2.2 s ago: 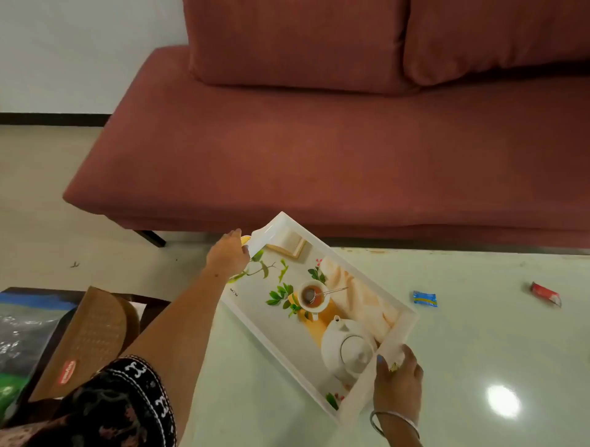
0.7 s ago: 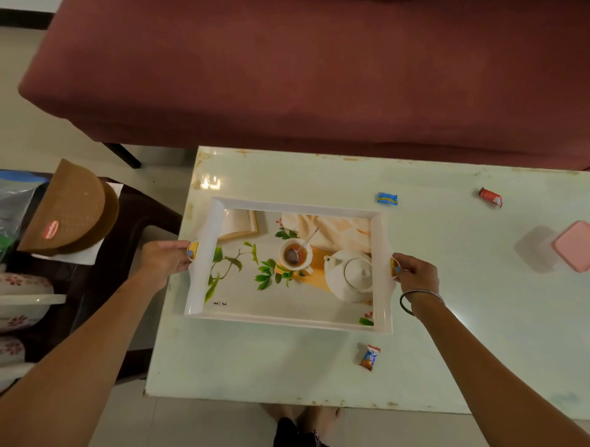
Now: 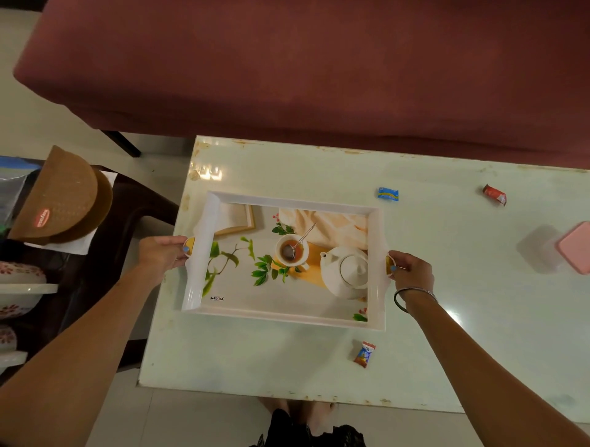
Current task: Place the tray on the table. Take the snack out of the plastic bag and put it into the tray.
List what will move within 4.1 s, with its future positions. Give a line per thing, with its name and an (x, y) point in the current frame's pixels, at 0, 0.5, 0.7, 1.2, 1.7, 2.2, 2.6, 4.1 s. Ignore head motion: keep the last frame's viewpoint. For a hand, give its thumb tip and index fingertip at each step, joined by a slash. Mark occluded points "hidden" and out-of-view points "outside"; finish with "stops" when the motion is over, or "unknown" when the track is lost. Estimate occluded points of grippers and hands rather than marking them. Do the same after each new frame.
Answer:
clear zip bag with blue seal: (13, 192) (13, 192) (13, 192) (13, 192) (12, 236) (16, 231) outside (288, 246)
left hand: (192, 246)/(188, 240) (147, 245)/(138, 235) (19, 281)/(22, 271) outside outside outside outside (270, 270)/(276, 274)
right hand: (394, 270)/(390, 255) (368, 233)/(387, 216) (314, 207)/(342, 183) outside outside outside outside (264, 225)/(257, 257)

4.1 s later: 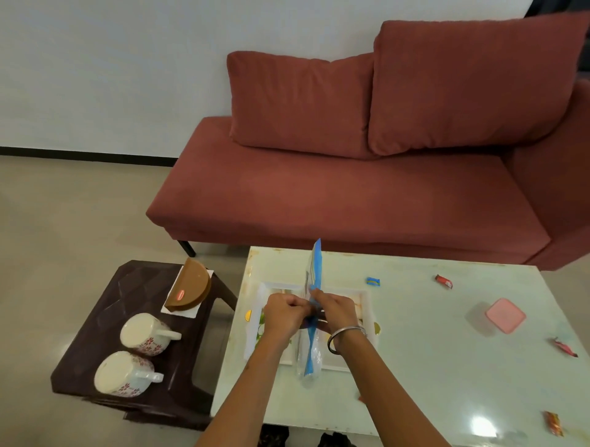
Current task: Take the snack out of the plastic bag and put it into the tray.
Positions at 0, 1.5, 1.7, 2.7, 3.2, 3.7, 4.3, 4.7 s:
clear zip bag with blue seal: (313, 309) (303, 320) (305, 318) (332, 345) (321, 336) (320, 307) (316, 300) (326, 322)
black and orange snack packet: hidden hidden (301, 313) (321, 327) (308, 317) (357, 261) (369, 324) (378, 343)
green soya sticks packet: hidden (292, 375) (288, 364) (295, 390) (270, 375) (281, 310) (312, 286) (338, 309)
left hand: (313, 303)/(314, 304) (292, 301)/(288, 306) (282, 303)/(278, 306) (301, 321)/(305, 299) (295, 319)/(298, 302) (291, 290)/(291, 281) (284, 294)/(280, 275) (292, 318)/(290, 299)
right hand: (310, 288)/(308, 299) (322, 306)/(320, 313) (343, 301)/(340, 306) (327, 333)/(341, 336) (319, 315)/(324, 316) (381, 250)/(388, 239) (390, 329)/(380, 326) (402, 348)/(402, 350)

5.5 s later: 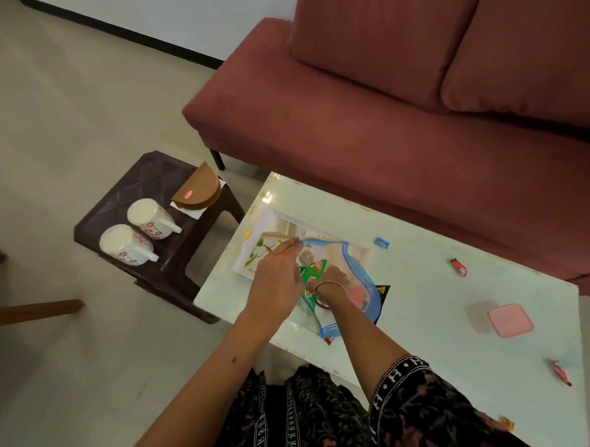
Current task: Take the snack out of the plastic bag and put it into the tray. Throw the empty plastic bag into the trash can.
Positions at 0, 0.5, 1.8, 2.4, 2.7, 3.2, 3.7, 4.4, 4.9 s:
clear zip bag with blue seal: (336, 284) (313, 275) (308, 238) (347, 249) (332, 232) (333, 256) (330, 326) outside outside
green soya sticks packet: (313, 278) (310, 258) (366, 265) stops
left hand: (296, 263)/(299, 237) (290, 260)/(292, 238) (269, 229)/(276, 212) (290, 233)/(309, 228) (326, 226)/(318, 241) (346, 254)/(313, 223) (318, 321)/(331, 311) outside outside
right hand: (306, 285)/(319, 284) (317, 244)/(326, 239) (388, 266)/(389, 272) (358, 263)/(346, 257) (349, 241)/(339, 228) (335, 270)/(328, 258) (333, 341)/(336, 313) outside outside

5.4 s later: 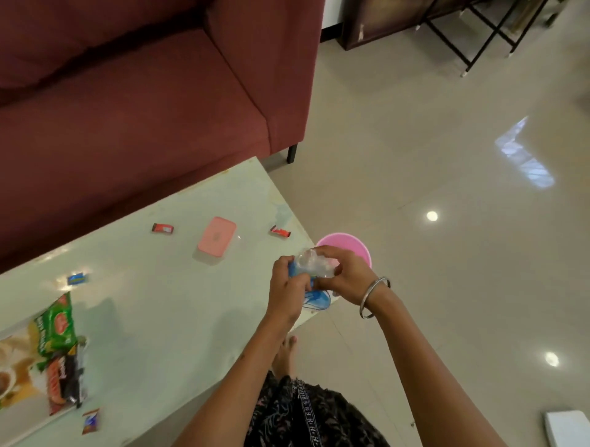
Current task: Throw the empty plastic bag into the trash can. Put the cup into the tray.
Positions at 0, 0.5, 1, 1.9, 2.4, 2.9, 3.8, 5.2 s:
clear zip bag with blue seal: (313, 272) (347, 246) (338, 251) (335, 262) (335, 262) hidden hidden hidden
left hand: (304, 281)/(305, 264) (327, 243)/(327, 238) (326, 241)/(329, 236) (282, 217)/(275, 214) (139, 294)/(129, 286) outside outside outside
right hand: (308, 284)/(307, 253) (353, 250)/(362, 243) (336, 267)/(341, 253) (325, 208)/(330, 197) (199, 265)/(205, 248) outside outside outside

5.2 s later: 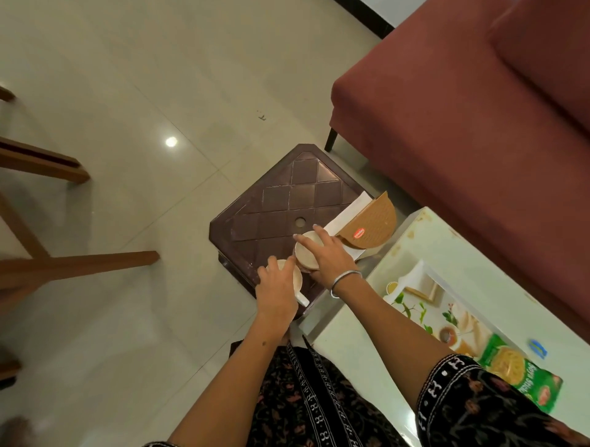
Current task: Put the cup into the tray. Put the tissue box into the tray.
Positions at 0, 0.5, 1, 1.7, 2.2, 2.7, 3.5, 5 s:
white mug with red flowers: (312, 252) (331, 265) (447, 328) (478, 342) stops
white mug with red flowers: (289, 279) (309, 290) (419, 353) (462, 374) (459, 374) (462, 375) hidden (454, 375)
brown semicircular tissue holder: (371, 224) (371, 224) (371, 224) (371, 224) (371, 224) (371, 224) (371, 224) (387, 247)
left hand: (289, 297)/(290, 256) (319, 310)/(315, 270) (428, 381)/(426, 335) (471, 398)/(467, 357) (465, 394)/(464, 354) (476, 401)/(465, 352) (393, 279)/(381, 260) (390, 248)/(386, 237)
right hand: (307, 271)/(296, 236) (334, 287)/(328, 247) (453, 354)/(443, 309) (486, 368)/(473, 327) (475, 360)/(466, 325) (476, 361)/(468, 323) (417, 277)/(425, 264) (393, 260)/(400, 258)

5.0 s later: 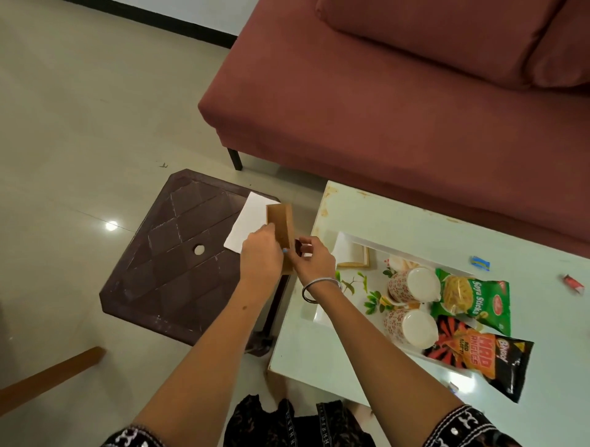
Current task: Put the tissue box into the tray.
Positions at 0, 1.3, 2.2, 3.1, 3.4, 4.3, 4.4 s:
brown semicircular tissue holder: (281, 235) (353, 283) stops
white paper tissue: (249, 221) (249, 221) (261, 225) (363, 276) (359, 281) stops
left hand: (275, 235)/(271, 226) (346, 286)/(345, 269) (253, 232)/(230, 224) (350, 301)/(352, 291) (350, 307)/(350, 302) (347, 299)/(345, 288) (347, 301)/(345, 289)
right hand: (284, 246)/(297, 240) (365, 297)/(369, 288) (263, 238)/(279, 240) (364, 309)/(366, 294) (360, 316)/(365, 306) (353, 309)/(361, 303) (355, 310)/(365, 302)

